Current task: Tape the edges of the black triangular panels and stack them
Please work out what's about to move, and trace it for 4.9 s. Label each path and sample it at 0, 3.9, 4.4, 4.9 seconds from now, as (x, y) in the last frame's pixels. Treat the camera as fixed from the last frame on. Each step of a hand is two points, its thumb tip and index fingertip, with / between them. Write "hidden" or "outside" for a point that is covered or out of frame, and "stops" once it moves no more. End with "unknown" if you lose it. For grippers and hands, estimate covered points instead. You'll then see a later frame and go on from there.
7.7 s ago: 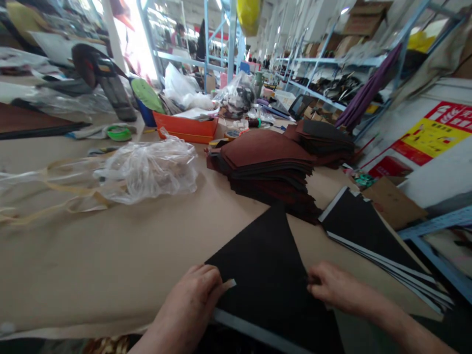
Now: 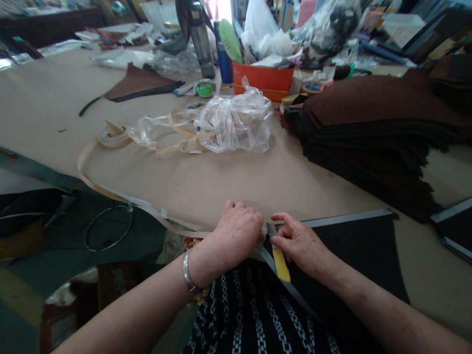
black triangular panel: (369, 96) (358, 89) (430, 82) outside
long tape strip with tan backing: (181, 230) hidden (269, 202) (294, 212)
yellow-handled knife: (279, 256) (373, 125) hidden hidden
right hand: (274, 240)/(268, 220) (393, 117)/(377, 116) outside outside

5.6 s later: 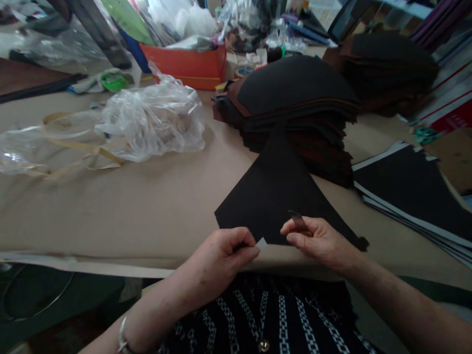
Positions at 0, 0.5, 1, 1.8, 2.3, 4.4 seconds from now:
long tape strip with tan backing: (260, 245) (272, 249) (283, 236) (289, 238) (289, 236) (135, 232)
yellow-handled knife: (299, 222) (297, 227) (377, 236) (366, 236) (352, 223) (234, 230)
left hand: (254, 252)/(247, 263) (263, 256)/(251, 266) (251, 232)/(233, 243) (262, 233)/(241, 245) (262, 233)/(245, 245) unknown
right hand: (285, 236)/(281, 234) (293, 244)/(297, 246) (365, 243)/(367, 249) (363, 241)/(365, 241) (344, 234)/(344, 239) (220, 219)/(212, 227)

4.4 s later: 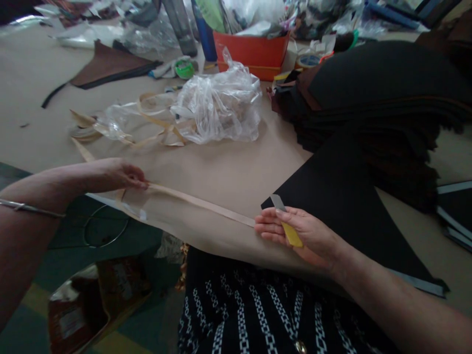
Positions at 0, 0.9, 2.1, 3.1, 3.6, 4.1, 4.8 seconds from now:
black triangular panel: (343, 211) (343, 211) (343, 211) (332, 204) (352, 263) (394, 285) (383, 294)
long tape strip with tan backing: (201, 204) (177, 198) (172, 195) (225, 211) (265, 235) (312, 264) (257, 236)
yellow-handled knife: (288, 225) (283, 251) (275, 255) (383, 188) (427, 280) outside (382, 258)
right hand: (273, 210)/(265, 216) (277, 237)/(270, 216) (271, 238)/(264, 224) (376, 197)/(375, 196) (434, 296)/(442, 307) outside (389, 258)/(376, 247)

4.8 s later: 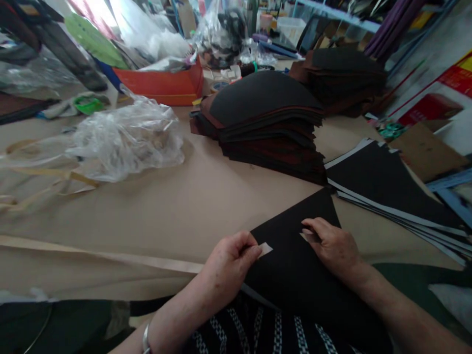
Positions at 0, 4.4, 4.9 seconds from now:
black triangular panel: (310, 265) (286, 269) (286, 269)
long tape strip with tan backing: (177, 265) (119, 322) outside
yellow-handled knife: (307, 235) (228, 252) (228, 245)
right hand: (309, 233)/(303, 227) (229, 256)/(232, 259) (228, 252)/(233, 262)

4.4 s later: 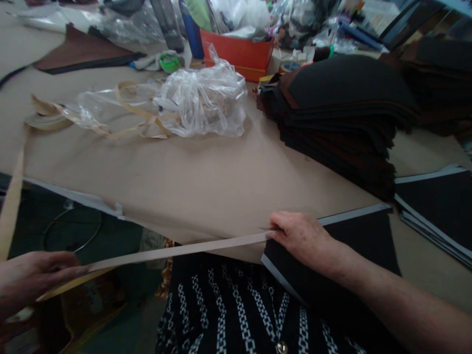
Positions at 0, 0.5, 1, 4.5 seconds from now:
black triangular panel: (350, 83) (350, 83) (350, 83) (345, 66)
long tape strip with tan backing: (177, 251) (164, 267) (161, 261) (251, 197)
yellow-handled knife: (271, 229) (282, 222) (282, 260) (394, 54)
right hand: (272, 233)/(275, 237) (283, 229)/(284, 240) (276, 248)/(268, 224) (398, 65)/(382, 62)

